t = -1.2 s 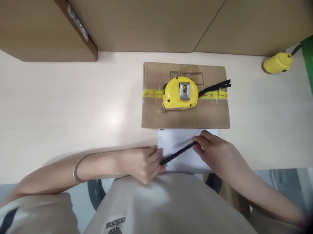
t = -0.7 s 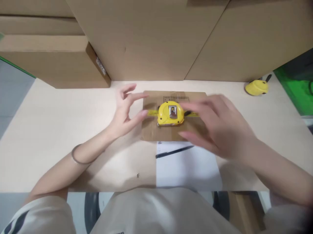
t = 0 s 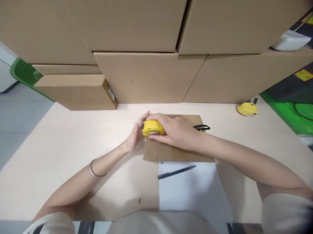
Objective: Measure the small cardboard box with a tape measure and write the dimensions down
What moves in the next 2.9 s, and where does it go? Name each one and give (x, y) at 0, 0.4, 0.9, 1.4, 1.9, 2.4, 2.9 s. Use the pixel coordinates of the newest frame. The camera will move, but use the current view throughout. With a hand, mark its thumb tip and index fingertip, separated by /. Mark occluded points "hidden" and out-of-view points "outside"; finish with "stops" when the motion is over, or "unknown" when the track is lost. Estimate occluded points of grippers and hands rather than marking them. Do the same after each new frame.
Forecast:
yellow tape measure: (154, 128) (225, 129) (226, 129) (227, 130) (186, 122) (195, 122) (199, 157)
left hand: (136, 121)/(150, 113) (149, 129)/(155, 123) (149, 129)/(156, 124) (149, 128)/(155, 122) (143, 124)/(154, 122) (158, 137)/(160, 119) (181, 170)/(178, 155)
right hand: (151, 136)/(148, 120) (216, 139)/(215, 127) (220, 138)/(218, 128) (219, 139)/(217, 130) (186, 132)/(184, 125) (184, 132)/(185, 121) (209, 161)/(192, 159)

